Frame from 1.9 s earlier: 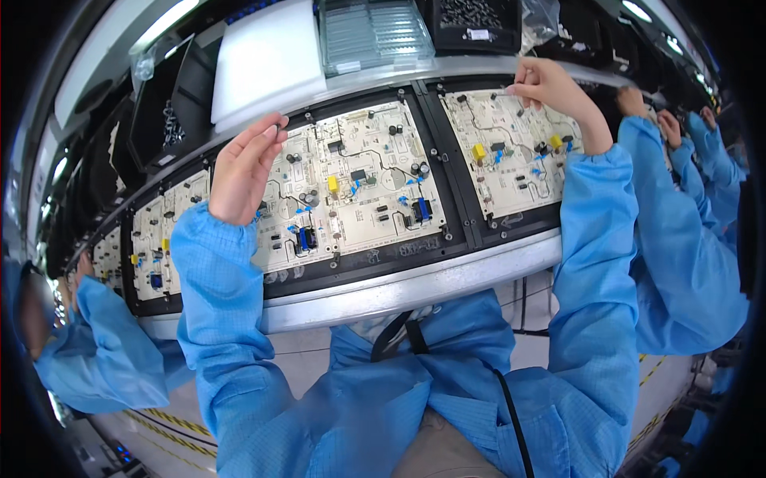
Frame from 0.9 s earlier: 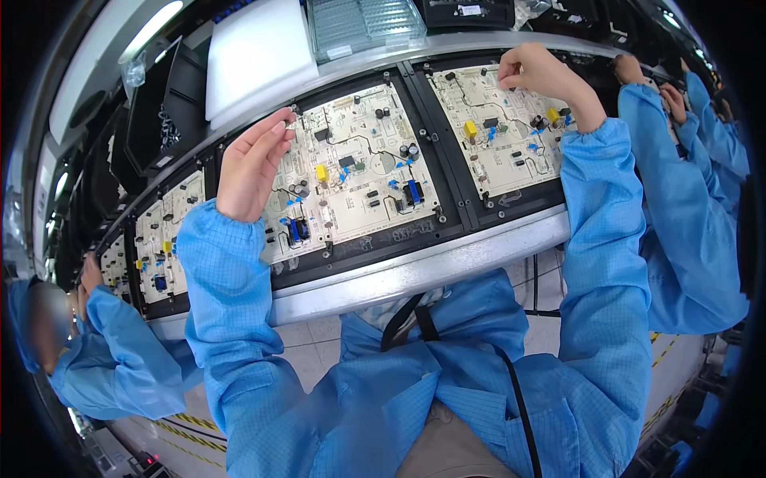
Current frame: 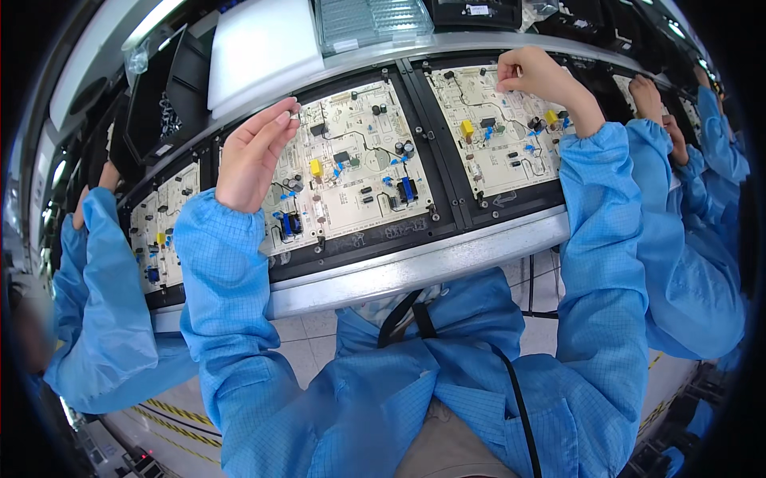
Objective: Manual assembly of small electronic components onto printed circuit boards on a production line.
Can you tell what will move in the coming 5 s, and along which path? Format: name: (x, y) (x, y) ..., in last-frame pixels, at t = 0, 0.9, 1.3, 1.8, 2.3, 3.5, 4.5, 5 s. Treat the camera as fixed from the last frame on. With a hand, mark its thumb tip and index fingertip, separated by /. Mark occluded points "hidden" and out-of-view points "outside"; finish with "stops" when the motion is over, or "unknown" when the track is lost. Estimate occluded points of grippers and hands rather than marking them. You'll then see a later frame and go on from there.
small black capacitor: (294, 114) (301, 108) (319, 108) (325, 108) (359, 108) (478, 165) hidden hidden
black rectangular component: hidden hidden hidden outside (462, 88) (457, 94) stops
left hand: (280, 117)/(290, 103) (295, 116)/(302, 99) (322, 116)/(329, 99) (319, 115)/(327, 98) (348, 112)/(356, 97) (488, 168)/(495, 156) (529, 171)/(531, 161) (537, 165)/(535, 158)
right hand: (500, 87)/(505, 81) outside outside outside (468, 92)/(465, 84) outside outside outside

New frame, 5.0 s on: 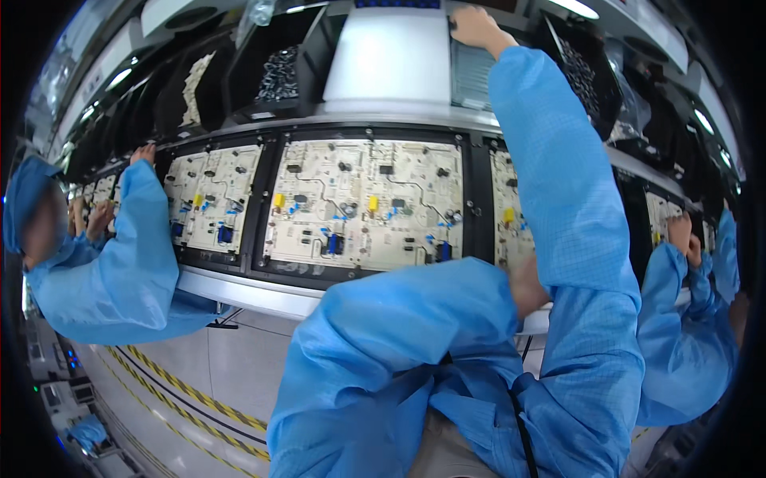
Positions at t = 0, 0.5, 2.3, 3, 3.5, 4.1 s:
blue and black transformer: hidden (465, 22) (586, 181) (582, 192) (572, 255) (566, 256)
left hand: (554, 264)/(554, 256) (498, 238)/(502, 226) (282, 83)/(284, 81) (282, 67)/(275, 73) (302, 66)/(322, 69) (378, 96)/(391, 96)
right hand: (448, 31)/(451, 20) (468, 30)/(470, 19) (571, 190)/(576, 170) (566, 201)/(572, 179) (565, 266)/(565, 244) (563, 270)/(562, 244)

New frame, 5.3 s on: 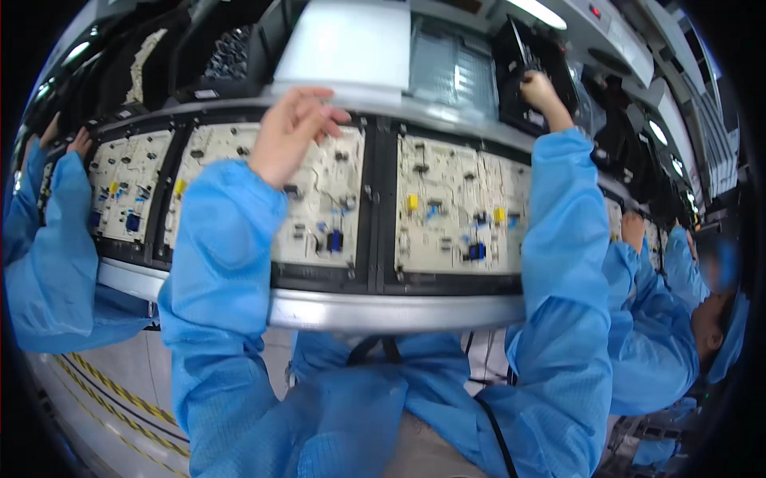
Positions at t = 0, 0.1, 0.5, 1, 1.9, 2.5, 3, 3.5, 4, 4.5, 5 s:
small black capacitor: (328, 102) (371, 91) (354, 105) (464, 159) (496, 164) (533, 271) (527, 255) (526, 254) (527, 254) hidden hidden
small black capacitor: hidden hidden (539, 87) (540, 177) (529, 185) (526, 189) (523, 189) (523, 189) (521, 190) (535, 191) (535, 191)
left hand: (338, 103)/(343, 91) (350, 103)/(355, 94) (351, 109)/(354, 103) (458, 165)/(461, 153) (492, 171)/(490, 159) (530, 275)/(530, 262) (524, 261)/(521, 251) (521, 259)/(517, 250) (522, 260)/(517, 249) (523, 255)/(521, 252) (447, 188)/(446, 178)
right hand: (532, 85)/(532, 81) (534, 91)/(533, 86) (541, 90)/(539, 88) (540, 176)/(543, 174) (525, 185)/(534, 185) (522, 187)/(533, 183) (517, 186)/(529, 181) (516, 186)/(526, 181) (514, 186)/(525, 182) (529, 167)/(533, 164) (447, 28)/(449, 13)

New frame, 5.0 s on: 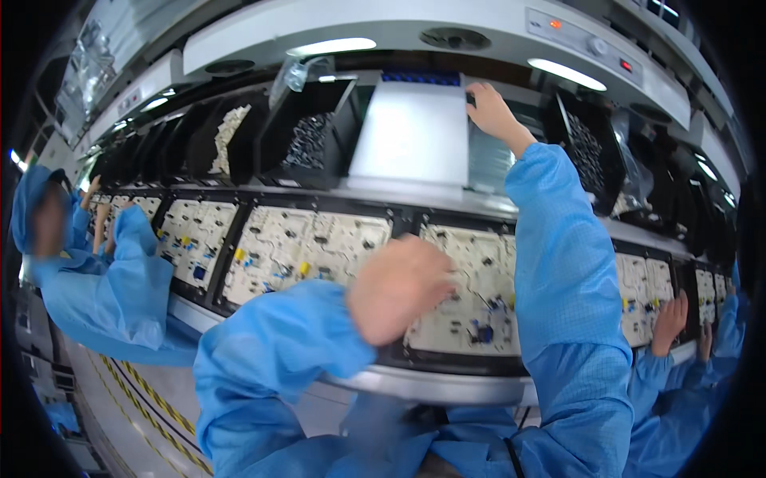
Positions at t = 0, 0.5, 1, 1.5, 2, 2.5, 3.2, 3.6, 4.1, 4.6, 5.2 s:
blue and black transformer: hidden (466, 84) (585, 245) (598, 329) (595, 331) (598, 328) (604, 309) (578, 324) (566, 325) (563, 327) (559, 329)
black rectangular component: hidden hidden hidden hidden hidden hidden (487, 243) (482, 279) (486, 272) (488, 267) (518, 252)
left hand: (447, 283)/(444, 274) (324, 163)/(318, 154) (409, 105)/(404, 92) (494, 123)/(493, 108) (500, 123)/(496, 107) (506, 113)/(501, 99) (484, 251)/(486, 234) (478, 280)/(484, 276) (482, 271)/(492, 266) (485, 268)/(496, 261) (515, 253)/(515, 244)
right hand: (468, 107)/(467, 89) (467, 85)/(467, 71) (577, 248)/(586, 234) (590, 324)/(601, 315) (590, 328)/(601, 318) (593, 327)/(605, 316) (597, 322)/(605, 307) (576, 341)/(582, 313) (565, 341)/(569, 316) (563, 342)/(566, 318) (563, 343)/(568, 324)

